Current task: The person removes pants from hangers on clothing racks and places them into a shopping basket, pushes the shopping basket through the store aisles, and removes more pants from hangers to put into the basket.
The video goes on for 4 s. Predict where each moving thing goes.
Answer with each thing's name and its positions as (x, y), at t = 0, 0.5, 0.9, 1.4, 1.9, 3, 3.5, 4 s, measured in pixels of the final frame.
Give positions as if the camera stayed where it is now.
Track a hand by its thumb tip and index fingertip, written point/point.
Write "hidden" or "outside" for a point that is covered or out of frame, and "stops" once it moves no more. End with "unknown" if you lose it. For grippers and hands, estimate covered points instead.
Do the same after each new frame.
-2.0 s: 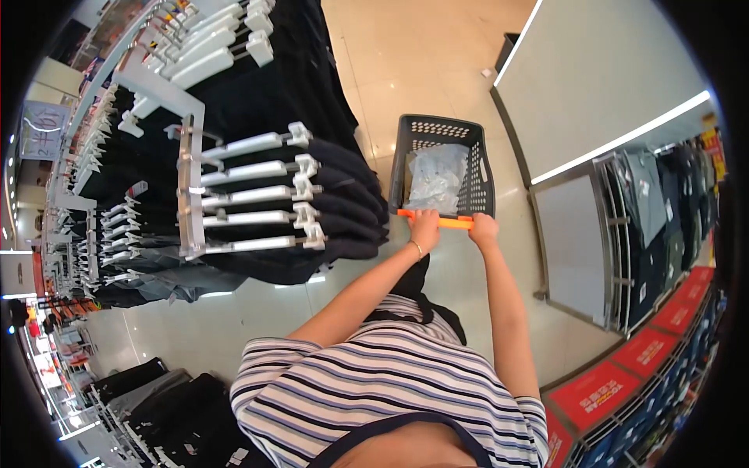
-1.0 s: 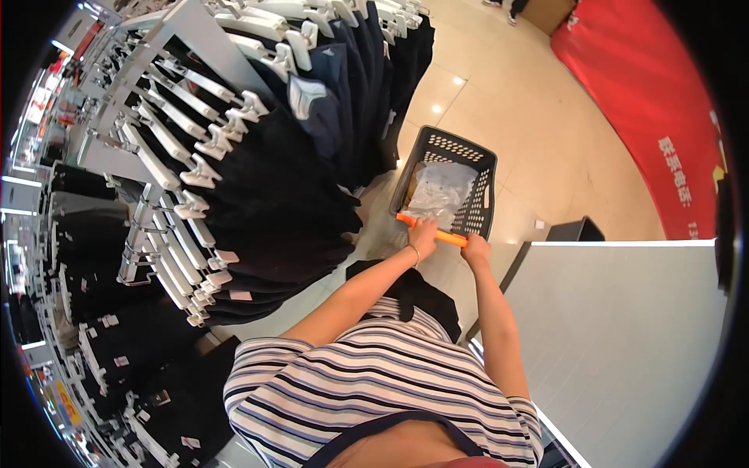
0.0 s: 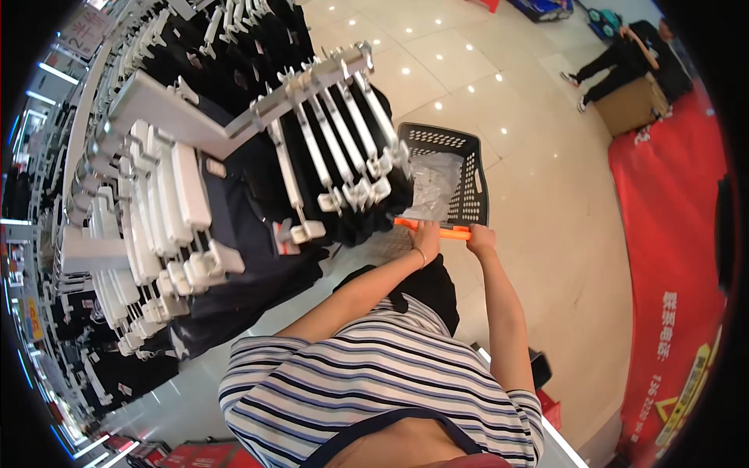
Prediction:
black shopping basket with orange handle: (446, 179) (444, 119) (436, 67) (405, 17) outside outside outside outside
left hand: (432, 239)/(435, 230) (449, 175)/(447, 168) (447, 121)/(445, 113) (421, 64)/(419, 58) (382, 22)/(382, 19) outside outside outside
right hand: (472, 237)/(470, 234) (482, 172)/(480, 170) (477, 115)/(474, 113) (447, 55)/(444, 55) (405, 13)/(404, 15) outside outside outside

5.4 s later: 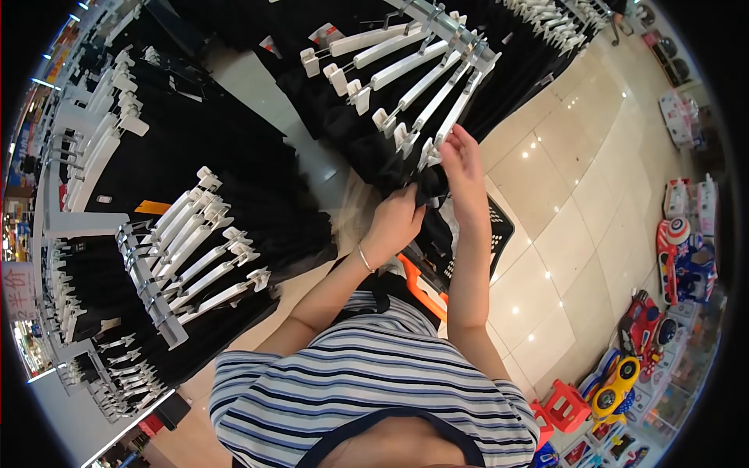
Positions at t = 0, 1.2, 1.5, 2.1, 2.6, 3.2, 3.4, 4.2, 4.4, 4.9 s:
black pants on white hanger: (435, 181) (518, 228) (443, 216) (444, 204) (444, 204) (444, 204) hidden hidden hidden hidden
black pants on white hanger: (412, 152) (412, 152) (405, 158) (432, 175) (481, 186) (480, 255) (446, 227) (454, 201) (455, 199) (469, 186)
left hand: (421, 208)/(418, 189) (310, 372)/(356, 370) (400, 177)/(385, 167) (415, 202)/(418, 174) (434, 233)/(445, 196) (459, 290)/(454, 289) (421, 246)/(421, 246) (406, 211)/(401, 220) (418, 194)/(414, 210) (453, 189)/(457, 181)
right hand: (446, 142)/(452, 125) (536, 262)/(560, 261) (465, 255)/(472, 261) (432, 130)/(437, 111) (535, 220)/(535, 183) (511, 264)/(518, 260) (472, 253)/(472, 251) (447, 250)/(444, 253) (437, 248)/(437, 246) (451, 239)/(449, 238)

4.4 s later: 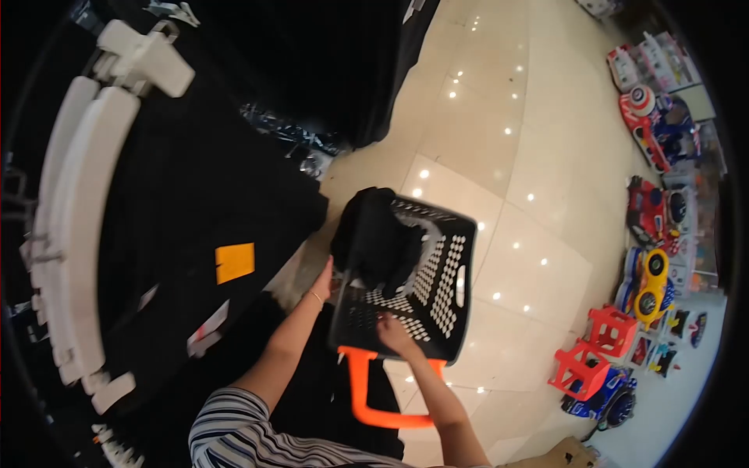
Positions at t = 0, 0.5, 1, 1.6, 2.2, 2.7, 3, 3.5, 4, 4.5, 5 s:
black pants on white hanger: (377, 240) (380, 229) (378, 241) outside hidden hidden hidden hidden hidden hidden hidden
black pants on white hanger: (211, 234) (211, 234) (211, 234) (184, 289) (278, 435) (425, 459) (386, 292) (319, 369) (319, 369) hidden hidden
black pants on white hanger: (128, 344) (128, 344) (128, 344) (128, 344) (128, 344) (128, 344) (128, 344) (128, 344) (172, 368) outside outside
left hand: (330, 255)/(338, 269) (364, 235)/(364, 223) (369, 280)/(364, 271) (185, 367)/(166, 362) (317, 425)/(279, 388) (448, 424)/(450, 417) (387, 384)/(383, 384) (159, 368)/(134, 355) (201, 355)/(186, 340) (274, 464)/(255, 447) outside
right hand: (380, 322)/(380, 315) (392, 302)/(390, 298) (403, 287)/(402, 281) (96, 388)/(84, 329) unknown

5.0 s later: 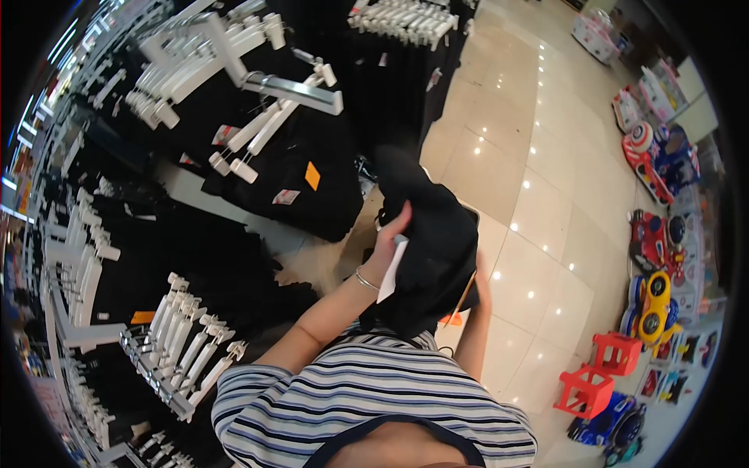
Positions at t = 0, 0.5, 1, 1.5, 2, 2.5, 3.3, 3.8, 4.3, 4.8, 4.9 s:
black pants on white hanger: (431, 252) (503, 271) (510, 267) (516, 257) (437, 277) (402, 243) stops
black pants on white hanger: (302, 181) (302, 181) (302, 181) (302, 181) (302, 181) (302, 181) (296, 182) (303, 200) (394, 211) (473, 248) (455, 265)
left hand: (405, 201)/(432, 202) (434, 204)/(452, 208) (463, 170)/(474, 172) (499, 174)/(499, 166) (390, 257)/(392, 260) (305, 202)/(272, 198) (265, 191)/(238, 197) (277, 198)/(249, 209) (362, 247)/(367, 228) (457, 295)/(454, 293) (444, 293)/(441, 290)
right hand: (483, 250)/(476, 242) (556, 322)/(537, 279) (557, 316)/(541, 277) (588, 295)/(609, 275) (475, 261)/(484, 251) (408, 220)/(407, 213) (261, 131)/(265, 125) (277, 136)/(283, 140) (396, 155)/(389, 157) (515, 225)/(502, 227) (500, 228)/(490, 235)

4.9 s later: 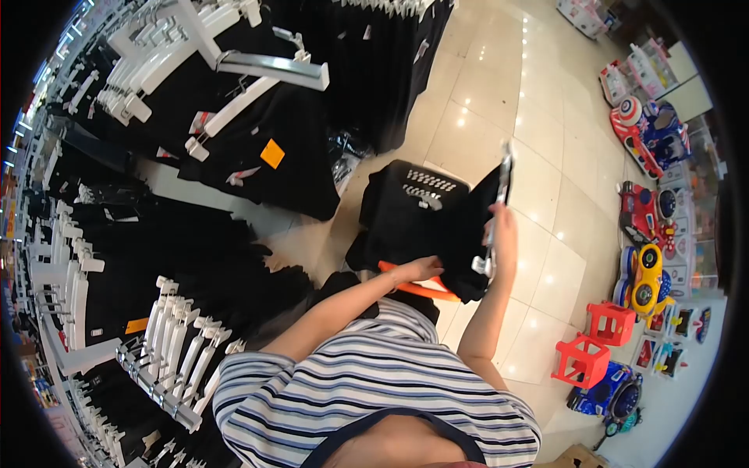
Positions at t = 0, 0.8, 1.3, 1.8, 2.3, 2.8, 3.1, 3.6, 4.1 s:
black shopping basket with orange handle: (418, 220) (418, 220) (418, 220) (418, 220) (423, 218) (428, 217) (424, 219) (422, 239) (410, 277)
black pants on white hanger: (451, 240) (383, 253) (380, 253) (407, 213) (393, 245) (386, 241) stops
left hand: (443, 270)/(439, 267) (364, 227)/(374, 243) (378, 196)/(384, 201) (406, 201)/(405, 194) (375, 244)/(366, 248) (416, 225)/(414, 228) (423, 281)/(409, 286) (419, 304)/(411, 313) (458, 345)/(453, 348)
right hand: (501, 202)/(490, 210) (419, 261)/(422, 260) (412, 233)/(409, 232) (452, 257)/(452, 253) (435, 281)/(437, 284) (432, 287)/(437, 285) (428, 299)/(434, 289) (431, 324)/(433, 316) (475, 346)/(472, 336)

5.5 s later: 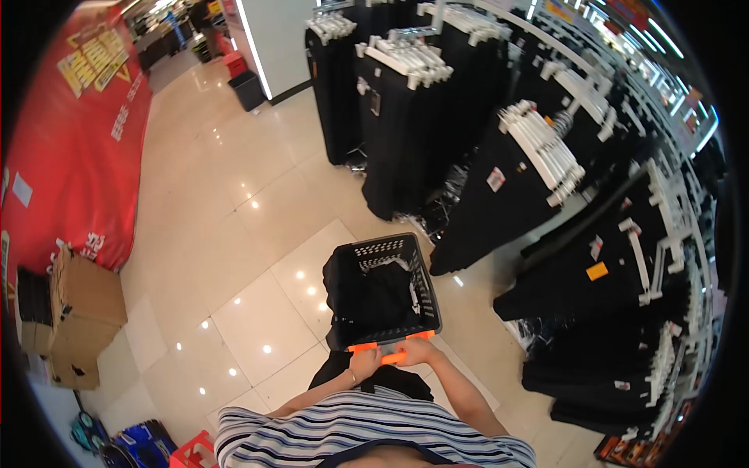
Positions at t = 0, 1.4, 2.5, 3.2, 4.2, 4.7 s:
black shopping basket with orange handle: (384, 292) (324, 162) (295, 94) (317, 72) (367, 58) (397, 55)
left hand: (381, 349)/(375, 359) (323, 161)/(321, 175) (280, 85)/(276, 89) (296, 60)/(292, 62) (347, 41)/(345, 43) (378, 38)/(378, 39)
right hand: (400, 364)/(403, 355) (339, 163)/(342, 158) (285, 87)/(290, 86) (296, 62)/(302, 62) (345, 44)/(351, 44) (376, 39)/(381, 41)

